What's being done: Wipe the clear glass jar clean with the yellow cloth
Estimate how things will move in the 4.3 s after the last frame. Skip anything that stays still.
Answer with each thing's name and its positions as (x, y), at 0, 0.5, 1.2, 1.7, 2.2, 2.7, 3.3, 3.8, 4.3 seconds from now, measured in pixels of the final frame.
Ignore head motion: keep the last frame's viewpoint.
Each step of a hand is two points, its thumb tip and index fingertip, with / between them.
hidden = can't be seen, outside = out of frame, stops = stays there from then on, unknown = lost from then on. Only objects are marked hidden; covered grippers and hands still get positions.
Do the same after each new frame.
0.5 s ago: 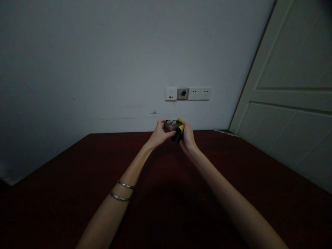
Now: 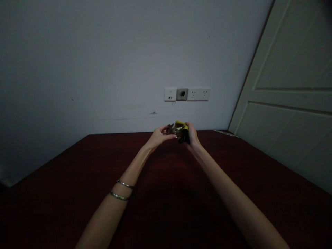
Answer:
small clear glass jar: (174, 130) (170, 128) (165, 128) (161, 125) (165, 127) (169, 129) (173, 133) (197, 142) (225, 151)
yellow cloth with black trim: (183, 131) (180, 132) (175, 134) (174, 141) (164, 155) (168, 155) stops
left hand: (177, 136)/(175, 127) (175, 136)/(167, 126) (171, 135)/(161, 125) (165, 129)/(155, 123) (168, 133)/(159, 124) (171, 135)/(166, 126) (173, 141)/(174, 131) (196, 151)/(193, 135) (226, 162)/(220, 145)

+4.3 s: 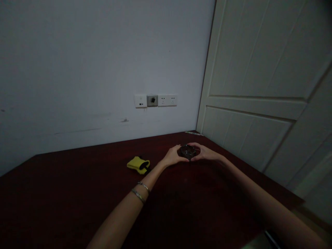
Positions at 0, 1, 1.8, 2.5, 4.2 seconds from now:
small clear glass jar: (189, 152) (190, 159) stops
left hand: (189, 162)/(185, 147) (191, 169)/(186, 153) (191, 171)/(186, 154) (176, 155)/(169, 146) (118, 172)/(112, 166)
right hand: (192, 161)/(187, 145) (194, 167)/(188, 152) (194, 169)/(189, 154) (195, 166)/(196, 148) unknown

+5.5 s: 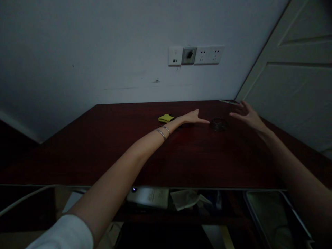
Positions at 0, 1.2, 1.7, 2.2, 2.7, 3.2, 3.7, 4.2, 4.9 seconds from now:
small clear glass jar: (219, 124) (219, 123) (220, 119) (182, 106) (139, 109) (127, 119) (125, 124) stops
right hand: (227, 113)/(240, 100) (219, 128)/(229, 112) (219, 123)/(229, 108) (180, 111)/(189, 96) (137, 114)/(144, 98) (124, 124)/(131, 108) (123, 130)/(129, 113) (123, 131)/(130, 115) (122, 133)/(129, 115)

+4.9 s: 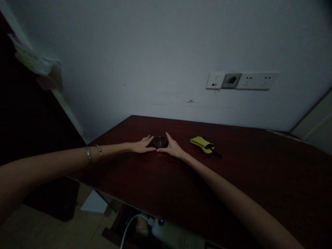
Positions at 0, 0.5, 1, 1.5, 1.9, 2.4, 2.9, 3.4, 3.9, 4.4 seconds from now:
yellow cloth with black trim: (202, 145) (197, 142) (205, 147) (205, 138) (198, 147) (181, 163) (187, 165) (188, 168) (181, 168) (161, 146)
left hand: (155, 150)/(156, 137) (171, 143)/(175, 132) (202, 168)/(205, 159) (216, 155)/(212, 148) (191, 154)/(191, 158) (164, 169)/(164, 158) (161, 167)/(170, 162) (169, 170)/(169, 175) (159, 170)/(163, 169) (145, 144)/(147, 145)
right hand: (157, 150)/(165, 132) (200, 146)/(195, 140) (209, 142)/(204, 141) (224, 125)/(216, 124) (223, 134)/(215, 131) (202, 166)/(194, 160) (210, 163)/(204, 164) (206, 163)/(201, 159) (199, 163)/(196, 161) (177, 140)/(173, 141)

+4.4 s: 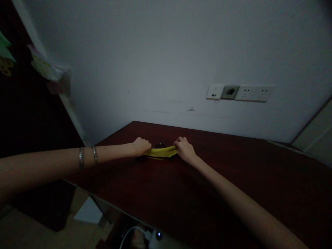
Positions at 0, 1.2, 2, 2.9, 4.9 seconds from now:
small clear glass jar: (159, 146) (163, 147) (215, 151) (219, 151) (215, 157)
yellow cloth with black trim: (161, 152) (163, 153) (211, 158) (213, 157) (208, 162)
left hand: (145, 150)/(147, 151) (156, 140)/(160, 143) (203, 142)/(207, 145) unknown
right hand: (177, 147)/(173, 148) (167, 140)/(168, 139) (222, 143)/(216, 144) (227, 146)/(217, 143) unknown

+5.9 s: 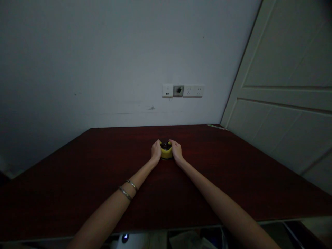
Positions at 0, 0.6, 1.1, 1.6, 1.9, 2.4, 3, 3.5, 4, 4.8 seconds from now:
small clear glass jar: (166, 147) (165, 146) (165, 146) (165, 146) (165, 146) (165, 146) (166, 147) (166, 147) (165, 129) (162, 129)
yellow cloth with black trim: (166, 154) (166, 153) (165, 145) (171, 118) (173, 119) (177, 114) (186, 112) (184, 116) (170, 122) (164, 127)
left hand: (158, 140)/(162, 143) (152, 137)/(156, 138) (149, 123)/(152, 123) (171, 119)/(167, 111) (172, 117)/(170, 113) (168, 123)/(166, 118) (171, 155)/(162, 141) (172, 154)/(164, 145) (171, 135)/(164, 127) (169, 137)/(163, 128)

